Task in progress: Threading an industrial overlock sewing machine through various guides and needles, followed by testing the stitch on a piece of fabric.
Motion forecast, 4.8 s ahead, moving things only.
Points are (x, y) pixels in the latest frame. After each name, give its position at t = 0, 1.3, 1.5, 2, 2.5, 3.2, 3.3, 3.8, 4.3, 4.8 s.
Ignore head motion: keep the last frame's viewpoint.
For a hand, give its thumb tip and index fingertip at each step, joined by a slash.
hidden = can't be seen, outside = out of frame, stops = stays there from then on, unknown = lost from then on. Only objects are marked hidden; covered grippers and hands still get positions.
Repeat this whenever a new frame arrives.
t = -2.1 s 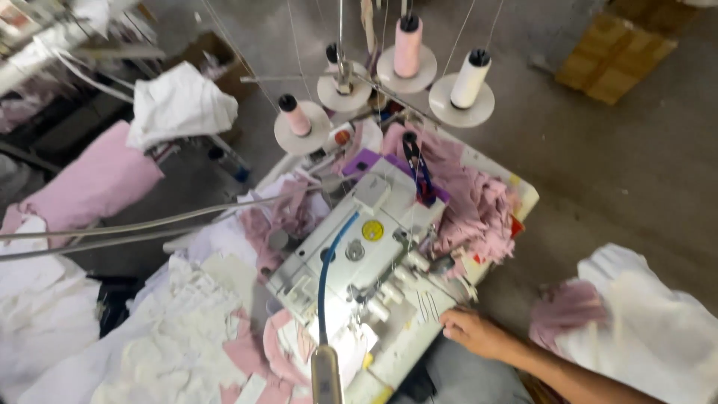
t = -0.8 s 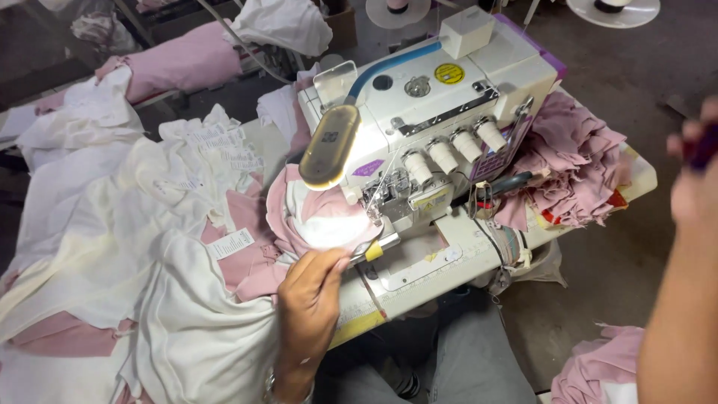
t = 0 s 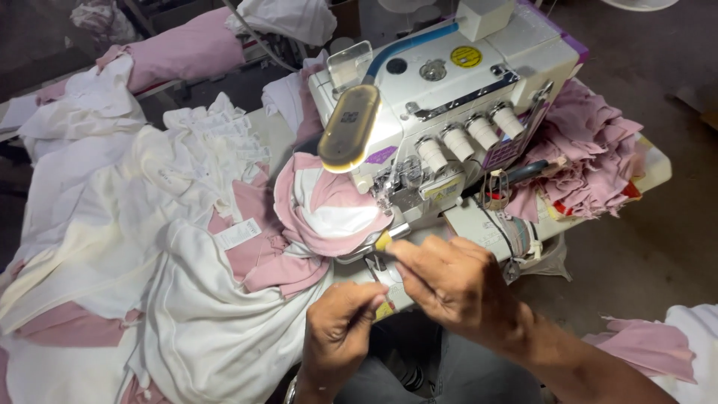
white shirt with pink collar: (258, 281) (264, 258) (270, 260) (311, 224) (324, 264) (279, 291) (281, 288) (280, 278) (268, 281) (252, 265)
left hand: (380, 300)/(388, 293) (346, 253)/(345, 240) (341, 252)/(345, 245) (358, 284)/(353, 278) (417, 292)/(420, 294) (382, 251)/(390, 234) (383, 253)/(390, 234) (380, 260)/(391, 238) (360, 263)/(387, 236) (303, 227)/(329, 193)
right hand: (395, 265)/(385, 245) (677, 82)/(666, 88) (474, 276)/(468, 273) (341, 295)/(333, 277) (414, 280)/(401, 277) (410, 284)/(397, 279) (410, 283)/(398, 280) (408, 283)/(395, 280) (403, 267)/(392, 257) (388, 279)/(378, 261)

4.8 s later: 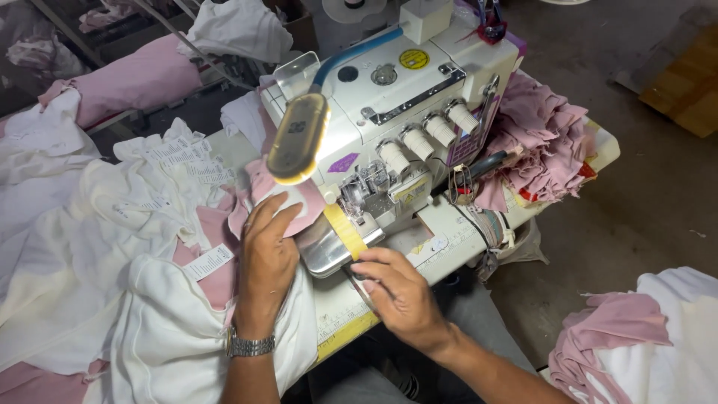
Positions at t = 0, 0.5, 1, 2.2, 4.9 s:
white shirt with pink collar: (224, 286) (221, 309) (226, 314) (380, 317) outside
left hand: (275, 242)/(298, 205) (308, 293)/(308, 261) (324, 270)/(322, 242) (314, 302)/(309, 287) outside
right hand: (366, 282)/(353, 266) (360, 276)/(349, 243) (338, 259)/(328, 257) (433, 249)/(428, 243) outside

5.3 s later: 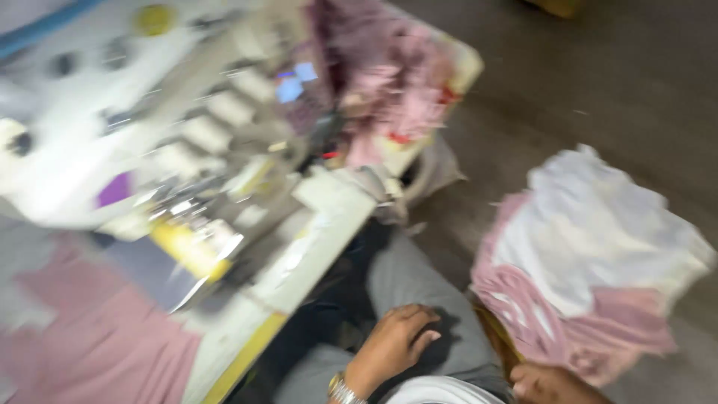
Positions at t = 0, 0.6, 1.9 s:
metal cloth plate with yellow tape: hidden (136, 251) (61, 277)
left hand: (436, 334)/(440, 319) (234, 295)/(140, 303) outside
right hand: (523, 391)/(515, 374) (265, 252)/(259, 244) (233, 260)/(219, 218)

